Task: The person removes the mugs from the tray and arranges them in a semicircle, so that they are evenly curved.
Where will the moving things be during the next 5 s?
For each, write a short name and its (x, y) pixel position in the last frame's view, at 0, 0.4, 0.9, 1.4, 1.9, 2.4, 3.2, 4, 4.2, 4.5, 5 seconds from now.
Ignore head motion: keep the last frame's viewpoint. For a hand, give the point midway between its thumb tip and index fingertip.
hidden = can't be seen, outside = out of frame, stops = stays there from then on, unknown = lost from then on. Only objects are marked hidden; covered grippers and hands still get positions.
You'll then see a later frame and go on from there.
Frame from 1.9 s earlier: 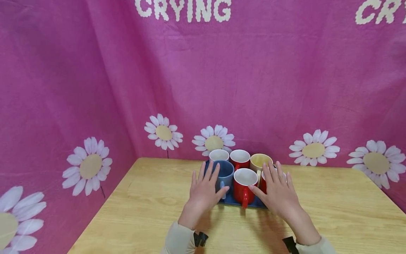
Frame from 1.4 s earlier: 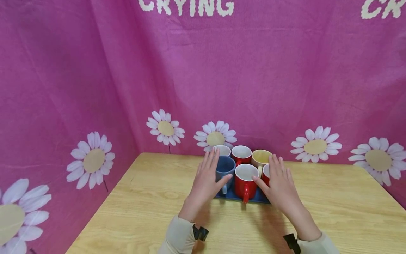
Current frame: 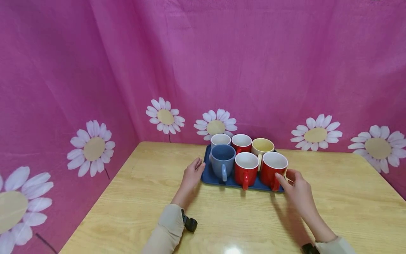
red mug with white interior: (273, 169) (273, 169) (270, 169) (271, 168) (272, 168) (272, 169) (270, 188) (262, 198) (261, 198) (263, 199) (263, 201)
left hand: (204, 159) (206, 164) (205, 166) stops
right hand: (281, 171) (276, 176) (271, 179) (270, 179) (272, 179) (273, 179) (274, 205) (265, 214) (263, 216) (262, 219) (267, 214)

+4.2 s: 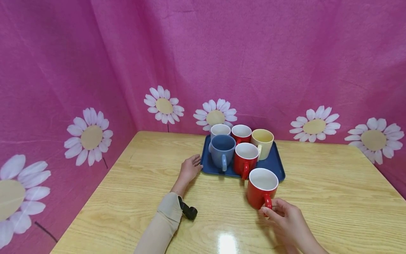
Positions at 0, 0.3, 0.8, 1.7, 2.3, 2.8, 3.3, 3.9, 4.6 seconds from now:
pale yellow mug: (261, 145) (261, 145) (261, 145) (261, 145) (261, 145) (262, 143) (266, 148) (278, 152) (298, 184)
right hand: (262, 205) (261, 208) (266, 204) (270, 162) (257, 153) (260, 154) (267, 156) (280, 162) (303, 200)

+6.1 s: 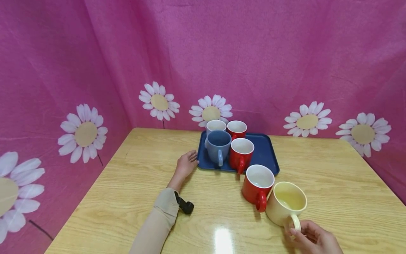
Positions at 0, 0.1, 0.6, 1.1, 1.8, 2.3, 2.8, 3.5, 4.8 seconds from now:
red mug with white interior: (241, 155) (241, 155) (241, 155) (241, 155) (241, 155) (241, 155) (242, 154) hidden (285, 153)
right hand: (288, 225) (288, 225) (293, 219) (309, 177) (260, 162) (247, 162) (248, 162) unknown

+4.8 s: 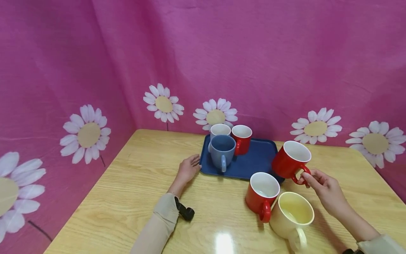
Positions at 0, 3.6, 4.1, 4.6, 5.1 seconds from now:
red mug with white interior: (291, 160) (324, 247) stops

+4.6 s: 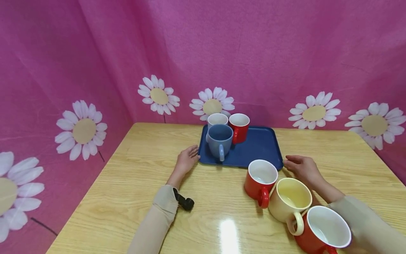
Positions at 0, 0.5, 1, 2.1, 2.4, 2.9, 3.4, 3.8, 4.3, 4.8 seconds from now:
wide slate-blue mug: (220, 141) (220, 141) (220, 141) (219, 140) (219, 142) (221, 155) (226, 169) (227, 174) (229, 177) (231, 175)
left hand: (202, 149) (202, 149) (207, 146) (227, 151) (226, 153) (226, 171) (229, 187) (232, 194) (234, 197) (235, 196)

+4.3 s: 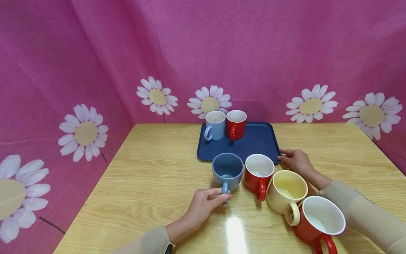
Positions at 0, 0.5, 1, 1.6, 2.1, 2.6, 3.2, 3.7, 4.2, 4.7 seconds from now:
light blue mug with white interior: (215, 125) (215, 125) (215, 125) (215, 125) (215, 125) (217, 122) (217, 122) (213, 121) (204, 126) (195, 145)
left hand: (232, 191) (233, 191) (225, 184) (196, 136) (205, 130) (214, 132) (217, 133) (213, 134) (207, 144) (199, 163)

